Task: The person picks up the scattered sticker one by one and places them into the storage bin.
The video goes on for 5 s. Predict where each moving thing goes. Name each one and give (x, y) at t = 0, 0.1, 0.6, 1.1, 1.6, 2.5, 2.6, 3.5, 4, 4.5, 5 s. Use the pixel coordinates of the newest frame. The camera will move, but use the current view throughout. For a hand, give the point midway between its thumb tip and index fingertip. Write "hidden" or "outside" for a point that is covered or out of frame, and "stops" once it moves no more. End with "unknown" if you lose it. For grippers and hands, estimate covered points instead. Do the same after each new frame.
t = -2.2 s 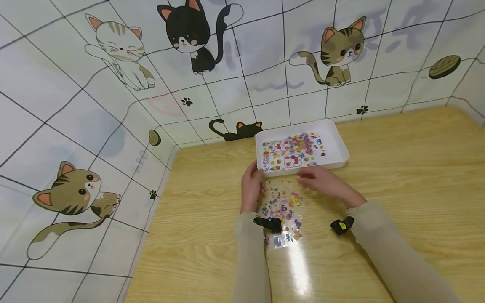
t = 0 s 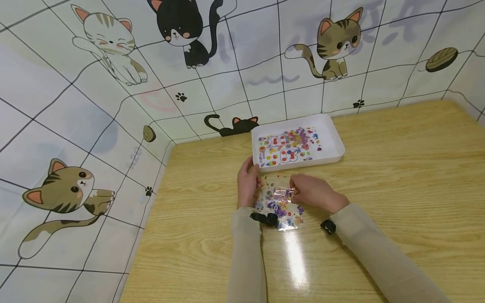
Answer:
clear sticker sheet with purple figures: (282, 208) (282, 207) (282, 207) (284, 205) (284, 203) (284, 198) (284, 196) (281, 180) (281, 169) (280, 159) (279, 150)
right hand: (296, 196) (296, 195) (293, 191) (298, 189) (298, 185) (299, 179) (299, 178) (302, 164) (305, 156) (306, 150) (304, 143)

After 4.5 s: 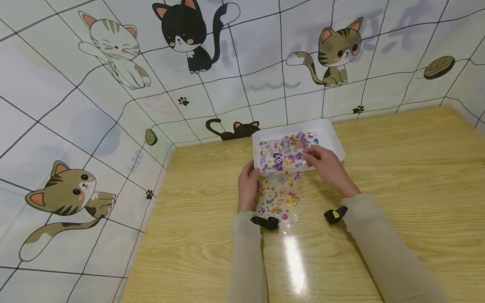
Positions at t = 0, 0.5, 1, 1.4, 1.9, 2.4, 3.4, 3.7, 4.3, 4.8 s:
clear sticker sheet with purple figures: (281, 163) (280, 154) (281, 150) (282, 148) (283, 144) (282, 142) (277, 141) (277, 143) (276, 148) (276, 151)
right hand: (307, 154) (305, 148) (305, 147) (305, 146) (305, 145) (303, 143) (294, 145) (293, 146) (291, 149) (290, 153)

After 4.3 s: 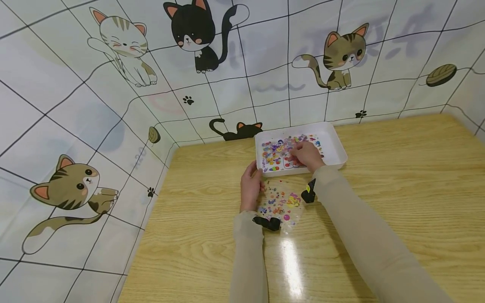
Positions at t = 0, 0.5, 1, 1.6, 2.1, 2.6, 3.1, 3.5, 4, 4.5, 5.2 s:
right hand: (294, 151) (293, 154) (294, 156) (293, 153) (294, 155) (294, 155) (295, 151) (295, 151) (295, 151) (296, 149) (303, 143)

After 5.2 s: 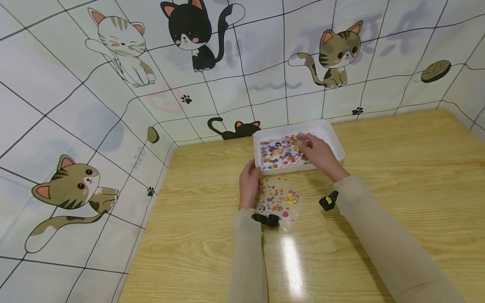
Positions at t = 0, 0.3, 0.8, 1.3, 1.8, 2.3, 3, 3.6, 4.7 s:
right hand: (300, 140) (302, 145) (304, 160) (302, 170) (299, 181) (299, 192) (297, 202) (297, 196) (301, 187)

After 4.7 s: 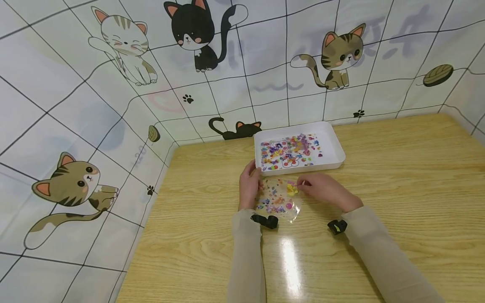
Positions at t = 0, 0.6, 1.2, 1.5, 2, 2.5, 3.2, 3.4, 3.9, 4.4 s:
clear sticker sheet with yellow figure: (280, 195) (282, 188) (285, 176) (286, 169) (287, 164) (285, 159) (284, 156) (284, 155) (281, 152) (281, 151)
right hand: (301, 188) (304, 181) (309, 171) (313, 167) (314, 163) (312, 159) (310, 156) (308, 155) (305, 153) (304, 151)

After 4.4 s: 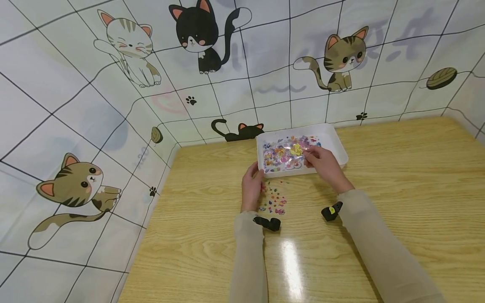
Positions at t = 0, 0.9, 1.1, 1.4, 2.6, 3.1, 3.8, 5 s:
right hand: (307, 153) (307, 151) (306, 151) (303, 150) (299, 151) (297, 153) stops

